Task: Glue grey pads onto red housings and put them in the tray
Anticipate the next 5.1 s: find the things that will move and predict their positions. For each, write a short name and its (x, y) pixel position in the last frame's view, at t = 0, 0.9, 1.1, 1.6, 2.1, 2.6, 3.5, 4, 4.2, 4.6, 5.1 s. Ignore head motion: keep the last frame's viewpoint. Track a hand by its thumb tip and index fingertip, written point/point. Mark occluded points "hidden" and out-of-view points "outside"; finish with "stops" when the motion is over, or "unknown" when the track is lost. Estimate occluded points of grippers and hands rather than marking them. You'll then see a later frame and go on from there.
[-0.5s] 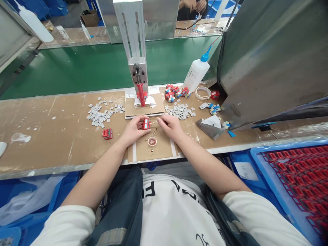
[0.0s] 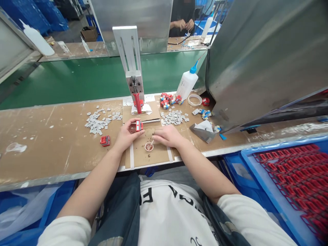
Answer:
red housing: (138, 126) (143, 123) (145, 125) (144, 123) (145, 125) (144, 124) (146, 126) stops
small grey pad: hidden hidden hidden hidden (166, 137) (154, 123) (151, 125) stops
left hand: (145, 132)/(140, 121) (150, 129)/(145, 118) (152, 131)/(148, 121) (151, 130)/(147, 120) (152, 130)/(147, 119) (151, 130)/(147, 120) (151, 132)/(151, 121) (151, 130)/(151, 120) (149, 127)/(151, 120) stops
right hand: (151, 136)/(159, 140) (161, 119)/(161, 120) (167, 138)/(165, 142) (170, 137)/(172, 137) (168, 139)/(167, 140) (154, 125)/(152, 125) (151, 125)/(150, 126) (150, 123)/(151, 123) (151, 125)/(151, 128) (150, 127)/(150, 131) (151, 128)/(150, 130)

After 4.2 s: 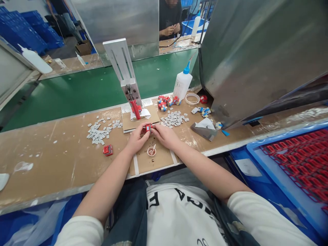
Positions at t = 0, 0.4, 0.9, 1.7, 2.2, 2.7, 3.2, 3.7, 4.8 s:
red housing: (148, 128) (148, 129) (148, 129) (148, 131) (148, 131) (146, 129) (138, 129) (143, 133) (144, 135)
thin glue stick: (153, 148) (153, 148) (153, 148) (153, 148) (153, 148) (153, 148) (153, 148) (155, 147) (151, 131)
left hand: (150, 132)/(151, 124) (150, 132)/(153, 126) (150, 132)/(152, 124) (150, 135)/(153, 129) (149, 135)/(153, 126) (149, 133)/(150, 125) (144, 136)/(141, 124) (150, 140)/(147, 128) (151, 141)/(150, 130)
right hand: (151, 130)/(152, 132) (151, 132)/(152, 136) (151, 132)/(150, 135) (151, 135)/(152, 138) (151, 135)/(152, 137) (150, 133)/(153, 137) (151, 148)/(160, 149) (153, 146)/(165, 147) (154, 128)/(163, 135)

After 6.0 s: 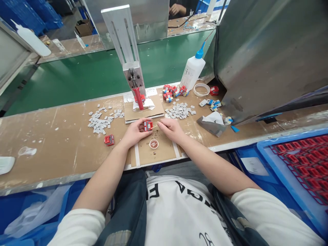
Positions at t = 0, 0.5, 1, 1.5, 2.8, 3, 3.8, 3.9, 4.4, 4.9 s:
red housing: (146, 126) (146, 126) (142, 124) (149, 116) (150, 118) (152, 119) (156, 125) (156, 126) (150, 122) (147, 131)
thin glue stick: (154, 127) (156, 126) (156, 140) stops
left hand: (154, 132)/(152, 121) (154, 132)/(152, 120) (151, 129)/(146, 116) (157, 121)/(152, 108) (158, 126)/(153, 111) (159, 128)/(153, 112) (165, 132)/(152, 124) (166, 132)/(152, 124) (157, 128)/(150, 121) (154, 132)/(150, 123)
right hand: (156, 123)/(167, 129) (159, 121)/(169, 129) (164, 122)/(163, 119) (200, 105)/(200, 100) (187, 163)/(185, 158) (198, 157)/(195, 154) (210, 142)/(210, 145) (213, 140)/(211, 144) (209, 138)/(206, 141) (199, 138)/(210, 146)

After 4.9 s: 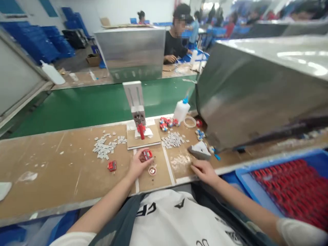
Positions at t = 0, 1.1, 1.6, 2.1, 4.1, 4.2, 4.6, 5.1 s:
right hand: (190, 163)/(199, 170) (187, 161)/(194, 167) (189, 161)/(197, 167) (200, 154)/(205, 163) unknown

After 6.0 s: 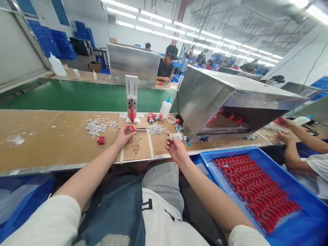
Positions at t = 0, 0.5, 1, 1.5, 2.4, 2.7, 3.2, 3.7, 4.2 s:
red housing: (130, 128) (131, 123) (133, 123) (133, 123) (117, 114) (121, 113) (128, 114) (132, 116) (132, 116)
blue, yellow and white insert: (170, 137) (139, 117) (137, 122) (135, 124) (120, 116) hidden hidden hidden hidden
left hand: (136, 132)/(132, 126) (137, 126)/(134, 118) (135, 127)/(134, 117) (135, 127)/(135, 116) (117, 111)/(117, 110) (124, 114)/(122, 109) (132, 116)/(130, 113) (135, 118)/(134, 116) (135, 118)/(134, 115)
right hand: (172, 136)/(168, 135) (138, 118)/(138, 116) (135, 124)/(134, 122) (137, 121)/(134, 123) (133, 108)/(138, 109) (133, 115)/(139, 113) (139, 89)/(140, 85) (131, 112)/(127, 108) (135, 115)/(130, 111)

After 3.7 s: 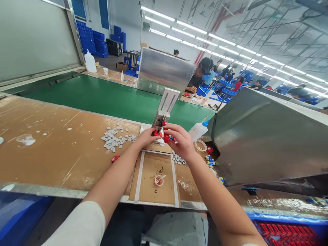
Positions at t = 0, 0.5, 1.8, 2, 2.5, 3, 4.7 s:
red housing: (115, 159) (115, 159) (115, 159) (122, 160) (163, 153) (160, 155) (155, 155)
red press lever: (167, 134) (169, 135) (160, 134) stops
left hand: (160, 138)/(159, 133) (160, 137)/(159, 132) (131, 142)/(128, 139) (123, 165)/(121, 160) (169, 159)/(169, 152) (167, 165)/(165, 152) (160, 144)/(157, 155)
right hand: (166, 138)/(162, 133) (168, 142)/(166, 137) (187, 162)/(179, 157) (189, 177)/(187, 178) (162, 178)/(170, 185) (164, 175)/(174, 183) (163, 173)/(173, 177)

